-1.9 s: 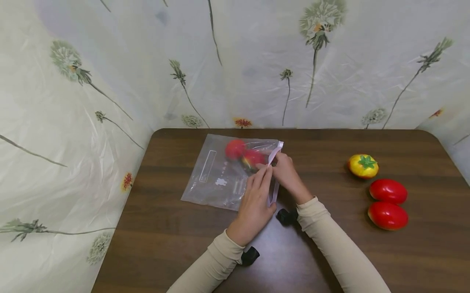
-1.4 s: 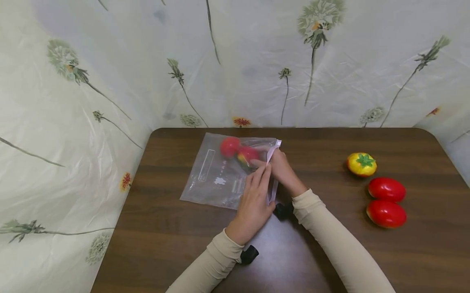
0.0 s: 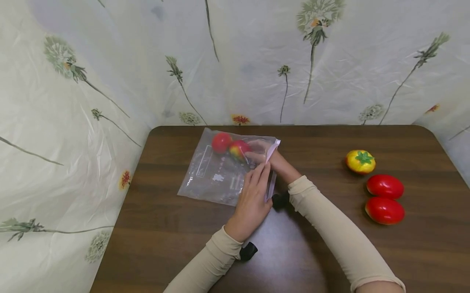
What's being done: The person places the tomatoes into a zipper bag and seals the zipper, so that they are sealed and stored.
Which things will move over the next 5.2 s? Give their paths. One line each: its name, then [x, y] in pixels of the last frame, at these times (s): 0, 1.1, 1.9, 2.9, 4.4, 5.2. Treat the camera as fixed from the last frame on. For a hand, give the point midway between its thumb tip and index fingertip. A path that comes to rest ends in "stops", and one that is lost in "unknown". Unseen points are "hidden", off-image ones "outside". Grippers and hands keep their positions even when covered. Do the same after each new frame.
right hand: [255, 148] [255, 147] [254, 147] [262, 155] [289, 165] [330, 154]

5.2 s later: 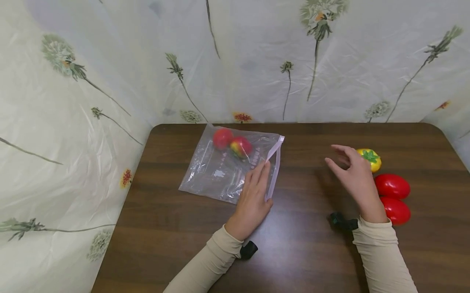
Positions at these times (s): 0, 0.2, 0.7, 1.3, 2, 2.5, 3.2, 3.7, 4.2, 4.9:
yellow-topped tomato with green stem: [369, 160] [369, 160] [369, 160] [365, 160] [357, 161] [343, 162] [320, 164] [307, 166] [289, 159] [271, 158]
right hand: [334, 153] [353, 149] [372, 151] [369, 154] [360, 158] [347, 160] [327, 161] [314, 163] [297, 156] [286, 151]

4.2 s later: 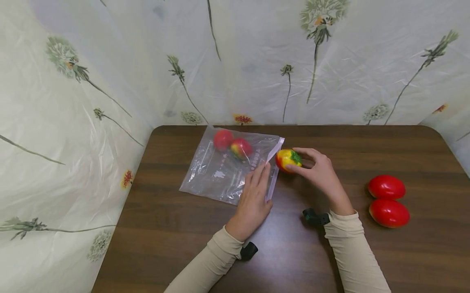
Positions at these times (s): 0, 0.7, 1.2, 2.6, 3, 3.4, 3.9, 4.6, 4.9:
red tomato: [223, 140] [223, 140] [223, 140] [217, 140] stops
red tomato with yellow patch: [241, 149] [241, 149] [241, 149] [234, 149] [231, 146] stops
yellow-topped tomato with green stem: [289, 160] [271, 159] [266, 164] [256, 155] [254, 152] [251, 151] [252, 151] stops
right hand: [296, 157] [286, 153] [280, 161] [266, 157] [262, 154] [260, 151] [264, 150] stops

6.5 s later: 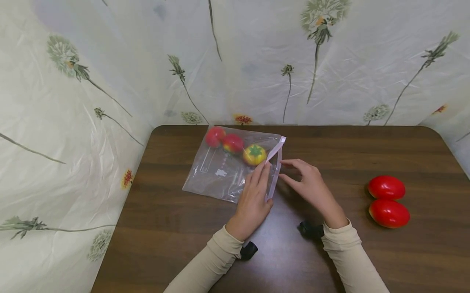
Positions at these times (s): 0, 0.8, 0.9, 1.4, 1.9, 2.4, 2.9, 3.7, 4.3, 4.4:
red oval tomato: [389, 212] [389, 212] [389, 212] [389, 212] [387, 212] [385, 212] [373, 211] [341, 202] [323, 195] [320, 193]
right hand: [289, 169] [331, 182] [337, 183] [365, 191] [392, 205] [391, 208] [379, 207] [351, 199] [333, 192] [330, 190]

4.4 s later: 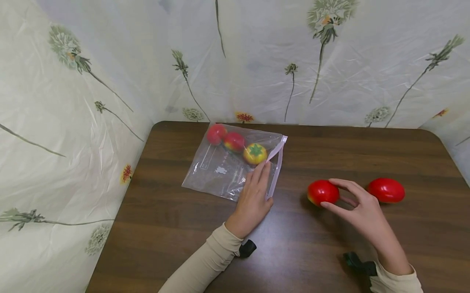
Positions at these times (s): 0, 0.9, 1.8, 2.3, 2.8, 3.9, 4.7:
yellow-topped tomato with green stem: [255, 154] [255, 154] [255, 154] [255, 154] [255, 154] [255, 146] [255, 144]
red oval tomato: [323, 193] [300, 179] [277, 169] [273, 168] [272, 168] [249, 165] [235, 155]
right hand: [331, 190] [308, 178] [284, 168] [278, 167] [280, 167] [271, 168] [256, 166]

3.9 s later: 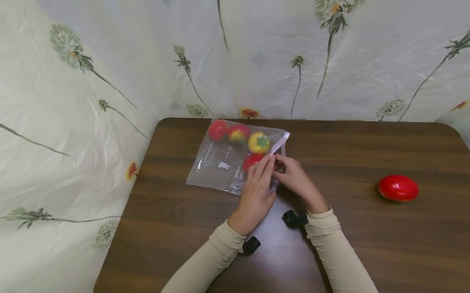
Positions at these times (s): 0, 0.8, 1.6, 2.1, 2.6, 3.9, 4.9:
red oval tomato: [253, 164] [238, 153] [234, 152] stops
right hand: [276, 165] [261, 163] unknown

